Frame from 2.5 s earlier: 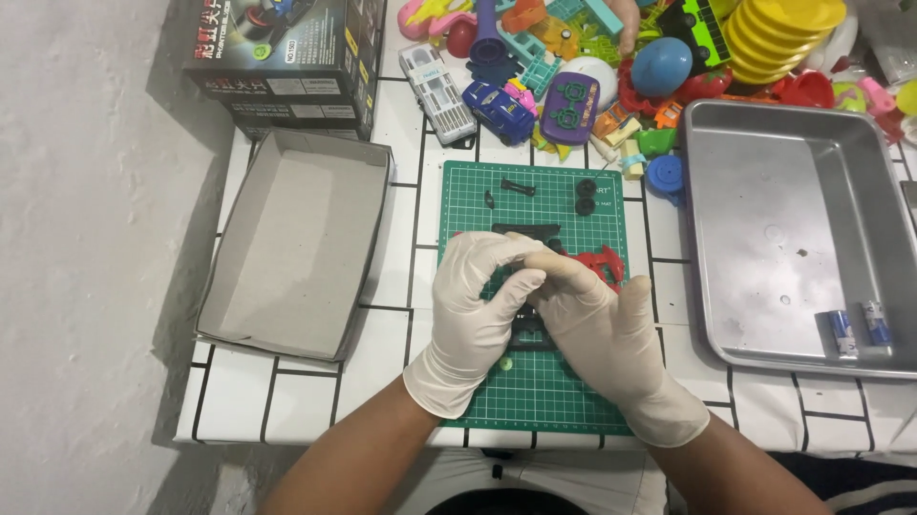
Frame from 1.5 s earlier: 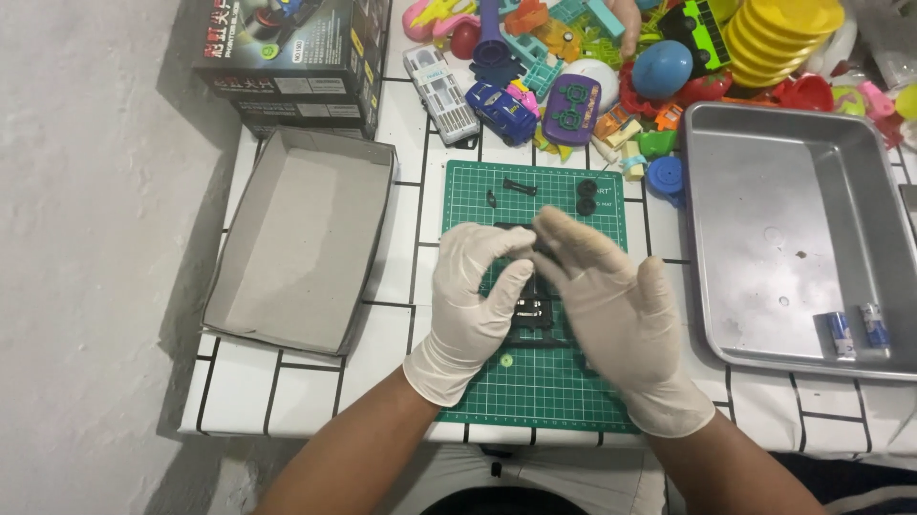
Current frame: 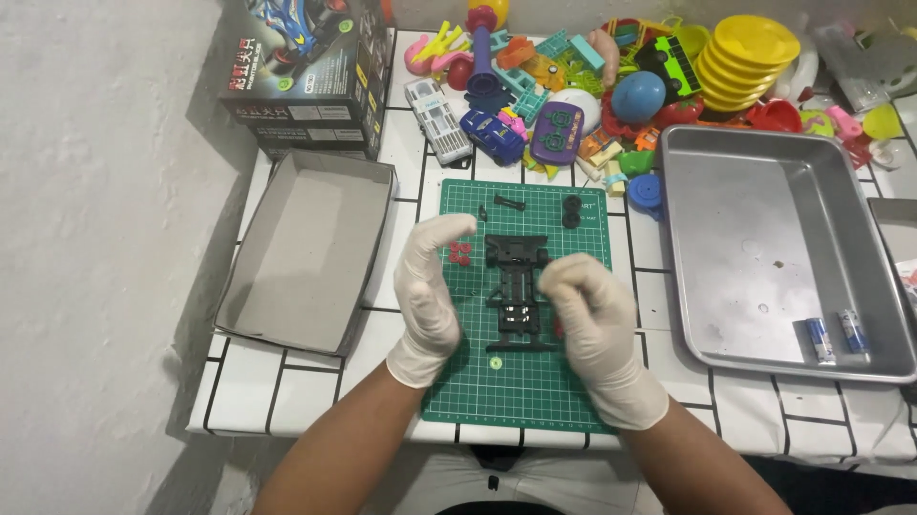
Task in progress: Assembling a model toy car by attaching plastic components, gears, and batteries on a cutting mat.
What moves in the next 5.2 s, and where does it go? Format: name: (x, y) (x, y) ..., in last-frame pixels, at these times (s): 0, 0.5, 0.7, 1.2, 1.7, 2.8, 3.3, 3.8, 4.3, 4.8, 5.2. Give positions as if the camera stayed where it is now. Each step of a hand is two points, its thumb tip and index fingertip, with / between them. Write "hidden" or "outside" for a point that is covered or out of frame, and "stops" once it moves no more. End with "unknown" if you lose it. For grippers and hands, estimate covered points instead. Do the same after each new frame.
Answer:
small silver motor with blue end cap: hidden (580, 367) (580, 367) (580, 367) (580, 367) (580, 367) (579, 366) (560, 335) (520, 264) stops
left hand: (400, 292)/(469, 222) (428, 240)/(417, 284) (430, 233)/(422, 273) (467, 202)/(472, 215) (471, 205)/(480, 196) (450, 211)/(467, 223) (477, 234)/(491, 243) (483, 238)/(489, 237) (510, 270)/(526, 238) (518, 258)/(510, 252) (527, 260)/(514, 256)
right hand: (552, 277)/(541, 290) (602, 262)/(630, 296) (603, 241)/(606, 281) (591, 200)/(564, 222) (611, 211)/(584, 226) (570, 229)/(564, 225) (583, 388)/(587, 360) (555, 348)/(556, 327) (522, 276)/(528, 258) (527, 267)/(530, 240) (520, 266)/(526, 247)

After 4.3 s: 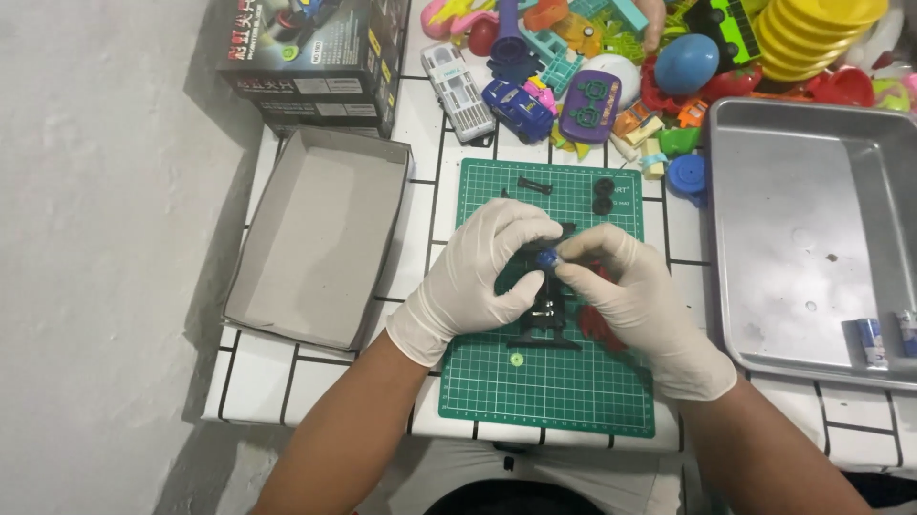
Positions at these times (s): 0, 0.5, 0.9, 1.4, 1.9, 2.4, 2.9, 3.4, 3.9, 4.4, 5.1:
small silver motor with blue end cap: (550, 259) (549, 253) (550, 255) (565, 250) (547, 300) (545, 305) stops
left hand: (542, 270)/(563, 236) (551, 256)/(542, 249) (561, 259)/(547, 253) (531, 242)/(533, 200) (537, 274)/(545, 216) (536, 276)/(545, 224) stops
right hand: (553, 272)/(560, 253) (560, 264)/(563, 235) (551, 262)/(559, 243) (562, 263)/(564, 234) (543, 313)/(538, 293) (547, 317)/(543, 303) (546, 318)/(549, 308) (548, 320)/(561, 312) (549, 317)/(551, 314) (555, 317)/(555, 315) (578, 303)/(564, 308)

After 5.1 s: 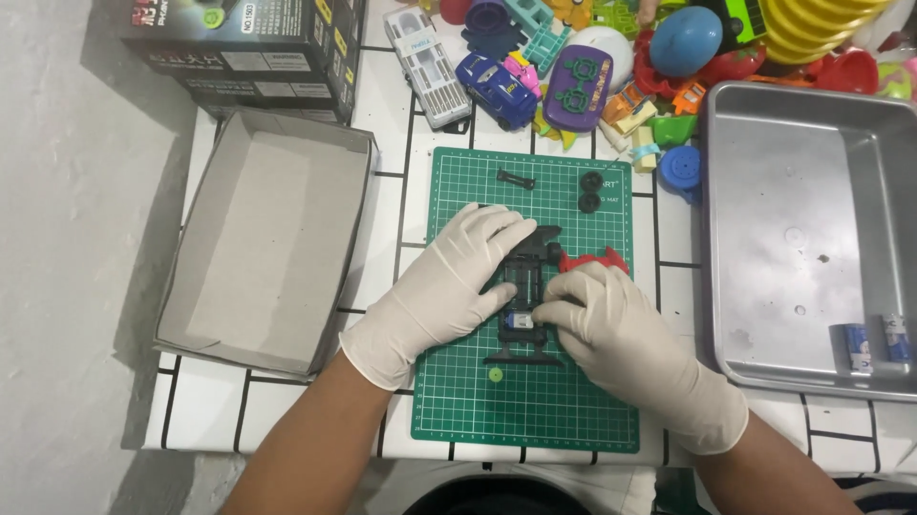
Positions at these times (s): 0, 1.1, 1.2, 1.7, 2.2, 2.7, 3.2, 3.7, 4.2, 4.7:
small silver motor with blue end cap: (521, 319) (521, 322) (520, 322) (520, 323) (521, 326) (525, 335) (530, 338) (538, 341) (539, 331) (526, 314)
black plastic toy car chassis: (524, 292) (524, 292) (524, 292) (524, 292) (524, 292) (531, 305) (536, 305) (540, 306) (550, 297) (534, 283)
blue and white AA battery: (858, 348) (858, 348) (858, 348) (858, 348) (858, 348) (858, 348) (858, 348) (858, 348) (858, 348) (822, 328)
left hand: (518, 289)/(534, 227) (518, 290)/(532, 229) (518, 290)/(532, 229) (516, 288)/(535, 232) (516, 290)/(533, 234) (526, 298)/(549, 223) (529, 305)/(548, 202) (532, 269)/(534, 190) (566, 303)/(590, 248) (530, 261)/(577, 303)
right hand: (563, 313)/(547, 318) (560, 316)/(539, 314) (561, 316)/(538, 314) (561, 321)/(521, 315) (560, 321)/(517, 314) (551, 290)/(544, 225) (553, 281)/(547, 223) (568, 274)/(570, 217) (572, 269)/(591, 212) (870, 332)/(836, 316)

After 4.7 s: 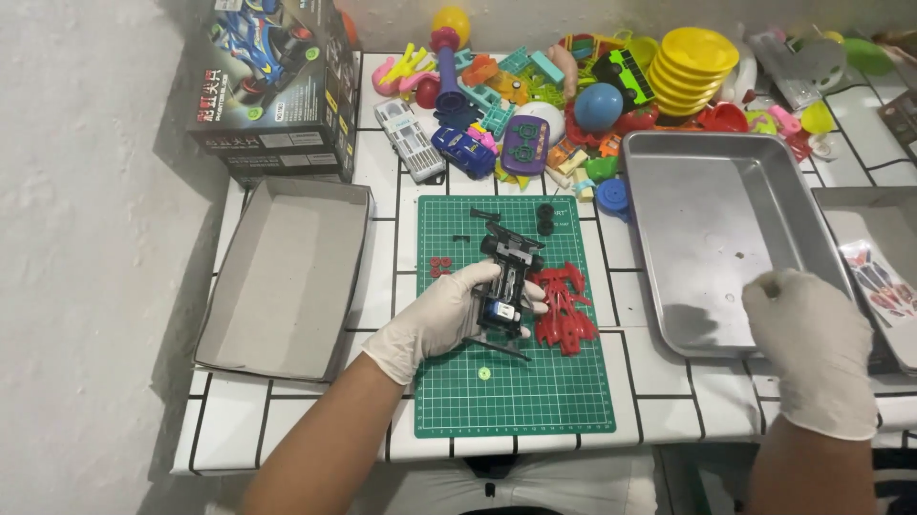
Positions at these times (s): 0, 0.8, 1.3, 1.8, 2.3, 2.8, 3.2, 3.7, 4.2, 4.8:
small silver motor with blue end cap: (502, 310) (496, 299) (497, 294) (499, 292) (500, 291) (494, 297) (495, 299) (494, 297) stops
black plastic toy car chassis: (506, 286) (495, 274) (497, 268) (498, 266) (496, 266) (495, 272) (498, 274) (497, 273) (496, 271) (496, 265)
blue and white AA battery: (740, 305) (668, 272) (532, 241) (542, 219) (508, 248) (494, 259) (496, 261) (493, 261) stops
left hand: (500, 267)/(541, 298) (476, 240)/(532, 276) (472, 239)/(514, 240) (473, 240)/(513, 230) (477, 241)/(516, 237) (482, 256)/(505, 246) (490, 256)/(506, 243) (492, 256)/(506, 235) (493, 258)/(503, 232) (503, 245)/(510, 218)
right hand: (768, 297)/(749, 294) (675, 276)/(671, 253) (531, 236)/(530, 206) (536, 243)/(548, 192) (521, 267)/(515, 240) (506, 281)/(494, 263) (497, 284)/(496, 265) (502, 282)/(497, 267) (498, 277)/(492, 266) (531, 285)/(496, 265)

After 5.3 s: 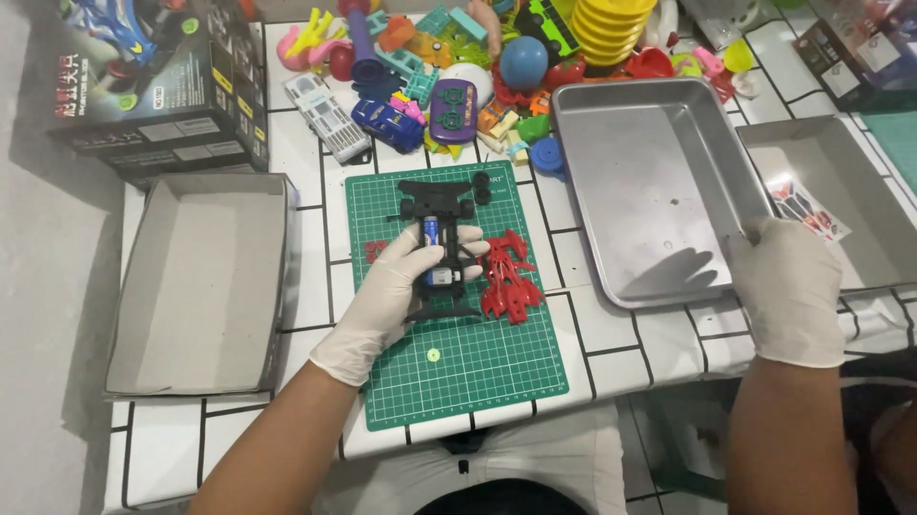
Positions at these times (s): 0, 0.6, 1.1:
blue and white AA battery: (708, 241) (671, 231) (452, 210)
left hand: (444, 242)/(468, 230) (439, 242)/(459, 220) (431, 235)/(443, 206)
right hand: (740, 243)/(737, 243) (670, 237)/(665, 226) (457, 205)/(450, 188)

